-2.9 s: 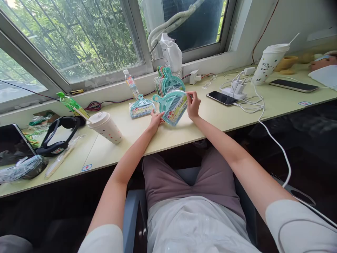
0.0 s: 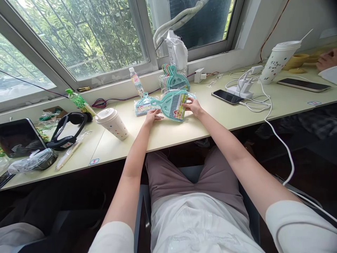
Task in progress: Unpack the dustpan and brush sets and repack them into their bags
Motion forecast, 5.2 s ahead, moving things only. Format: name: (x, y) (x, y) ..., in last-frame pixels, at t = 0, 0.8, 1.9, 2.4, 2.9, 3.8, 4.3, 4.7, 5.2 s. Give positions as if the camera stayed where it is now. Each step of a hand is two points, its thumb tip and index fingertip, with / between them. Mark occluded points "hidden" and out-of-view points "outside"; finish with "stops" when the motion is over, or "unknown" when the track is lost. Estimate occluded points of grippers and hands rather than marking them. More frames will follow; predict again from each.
teal dustpan: (174, 103) (178, 101) (171, 113) (172, 114) (172, 114) (174, 119) (174, 119) (170, 115) (173, 121)
teal hand brush: (173, 104) (176, 101) (171, 114) (171, 115) (171, 115) (172, 120) (173, 119) (191, 90) (211, 118)
colorful label card: (181, 107) (185, 103) (213, 94) (220, 98) (218, 104) stops
clear plastic bag: (165, 105) (143, 102) (138, 106) stops
left hand: (161, 108)/(162, 110) (144, 111)/(141, 109) (162, 109)/(162, 113) (163, 110)/(162, 114) (163, 109)/(163, 114) (163, 107)/(169, 111) (165, 108)/(168, 112) (158, 107)/(160, 111) (160, 109)/(161, 117)
right hand: (180, 104)/(184, 100) (185, 100)/(190, 98) (219, 92)/(208, 99) (227, 94)/(216, 101) (219, 94)/(215, 100) (159, 112)/(162, 109) (167, 113)/(172, 111) (185, 84)/(192, 86) (199, 98)/(207, 104)

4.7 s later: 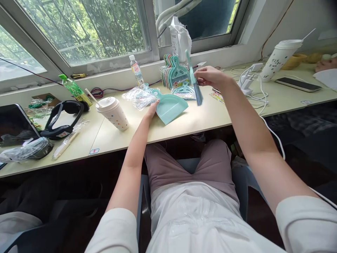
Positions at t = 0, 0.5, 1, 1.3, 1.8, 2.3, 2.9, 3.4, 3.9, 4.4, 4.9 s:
teal dustpan: (170, 108) (173, 114) (176, 111) (181, 113) (177, 113) (179, 113) (169, 104) (169, 106) (166, 106) (167, 104) (159, 96)
teal hand brush: (194, 82) (210, 112) (205, 110) (183, 113) (178, 113) (179, 114) (169, 104) (169, 106) (166, 106) (166, 104) (157, 95)
colorful label card: (217, 96) (217, 96) (217, 96) (217, 96) (217, 96) (217, 96) (217, 96) (218, 98) (189, 126) (184, 94) (164, 93)
left hand: (159, 99)/(161, 103) (161, 101)/(161, 109) (163, 107)/(159, 114) (169, 107)/(167, 115) (158, 108)/(163, 105) (161, 109)/(165, 111) (165, 97)/(163, 93) (162, 102)/(161, 99) (159, 102)/(159, 99) (162, 104)/(156, 98) (155, 96)/(148, 95)
right hand: (188, 76)/(195, 77) (201, 92)/(208, 97) (196, 104)/(201, 102) (177, 108)/(179, 107) (170, 109)/(173, 108) (172, 111)/(174, 110) (164, 95)/(165, 97) (211, 101)/(213, 97) (196, 135)/(185, 129) (184, 95)/(176, 93) (167, 101)/(163, 101)

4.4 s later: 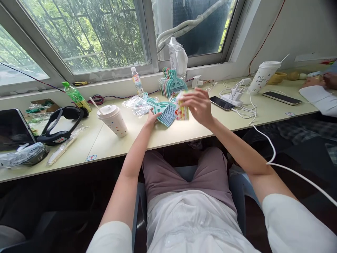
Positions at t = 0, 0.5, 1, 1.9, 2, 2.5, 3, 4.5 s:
teal dustpan: (166, 112) (159, 105) (158, 106) (162, 107) stops
teal hand brush: (165, 113) (157, 104) (156, 105) (160, 107) stops
colorful label card: (182, 106) (164, 104) (164, 107) (167, 109) stops
left hand: (162, 113)/(155, 107) (155, 105)/(149, 104) (156, 111)/(147, 104) (162, 114)/(155, 105) stops
right hand: (182, 106)/(175, 104) (166, 110)/(162, 110) (169, 108)/(168, 101) (170, 108)/(172, 103) (169, 108)/(172, 104) (169, 109)/(170, 106) (168, 110)/(169, 108) (167, 112)/(169, 108)

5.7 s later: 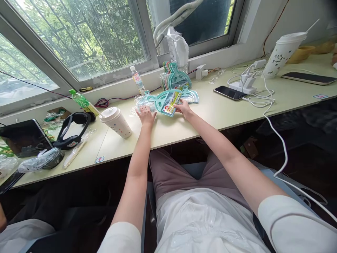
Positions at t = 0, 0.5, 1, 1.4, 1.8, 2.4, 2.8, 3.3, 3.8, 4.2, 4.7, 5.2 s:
teal hand brush: (167, 100) (165, 103) (163, 104) (163, 106) (161, 105) (163, 103) (164, 101) (166, 98) (167, 97) (163, 100) (164, 100) (165, 99)
clear plastic bag: (143, 106) (141, 108) (140, 107) (137, 103) (137, 99) (139, 105) (144, 100) (144, 96) (143, 98) (144, 98) (150, 99) (154, 97)
left hand: (153, 112)/(150, 107) (147, 115)/(148, 115) (145, 115)/(145, 113) (136, 113)/(138, 109) (147, 107)/(148, 105) (143, 116)/(143, 109) (146, 110)/(147, 104) (153, 108)/(146, 98) (148, 102)/(132, 105) (147, 102)/(142, 100) (155, 103)/(158, 101) (163, 109)/(166, 108)

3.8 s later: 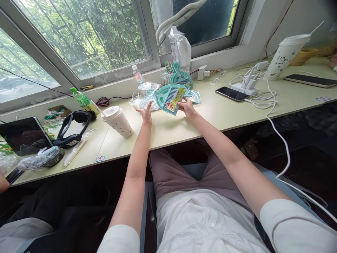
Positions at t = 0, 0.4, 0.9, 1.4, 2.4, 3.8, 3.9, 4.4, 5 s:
colorful label card: (176, 98) (172, 102) (172, 103) (172, 101) (172, 102) (173, 105) (174, 105) (175, 107) (176, 109)
clear plastic bag: (145, 97) (146, 97) (152, 98) (157, 97) (158, 97) (164, 97) (165, 97) (169, 97) (171, 98)
left hand: (150, 101)/(134, 104) (149, 101)/(144, 99) (157, 102)/(160, 100) (165, 109)/(168, 108) (161, 106)/(165, 106) (169, 112)/(168, 109) stops
right hand: (176, 102)/(179, 98) (173, 105)/(175, 100) (172, 105)/(175, 101) (172, 104)/(176, 99) (173, 107)/(174, 101) (174, 108)/(176, 103) (174, 107)/(176, 103) (179, 101)/(181, 101) (180, 97)/(183, 100)

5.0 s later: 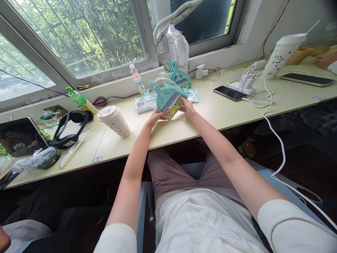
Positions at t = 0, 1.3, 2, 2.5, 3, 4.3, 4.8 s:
teal dustpan: (170, 99) (169, 95) (172, 93) (172, 94) (170, 96) stops
teal hand brush: (168, 99) (168, 95) (171, 93) (171, 94) (169, 96) stops
colorful label card: (174, 108) (175, 102) (177, 100) (176, 100) (174, 103) stops
left hand: (167, 113)/(165, 107) (172, 112)/(174, 110) (170, 109)/(172, 107) (171, 110)/(171, 106) (166, 107)/(168, 103) (167, 110)/(164, 103) (167, 109)/(164, 103)
right hand: (178, 97)/(181, 99) (174, 102)/(178, 98) (176, 100)/(179, 97) (177, 101)/(180, 98) (174, 102)/(178, 99) stops

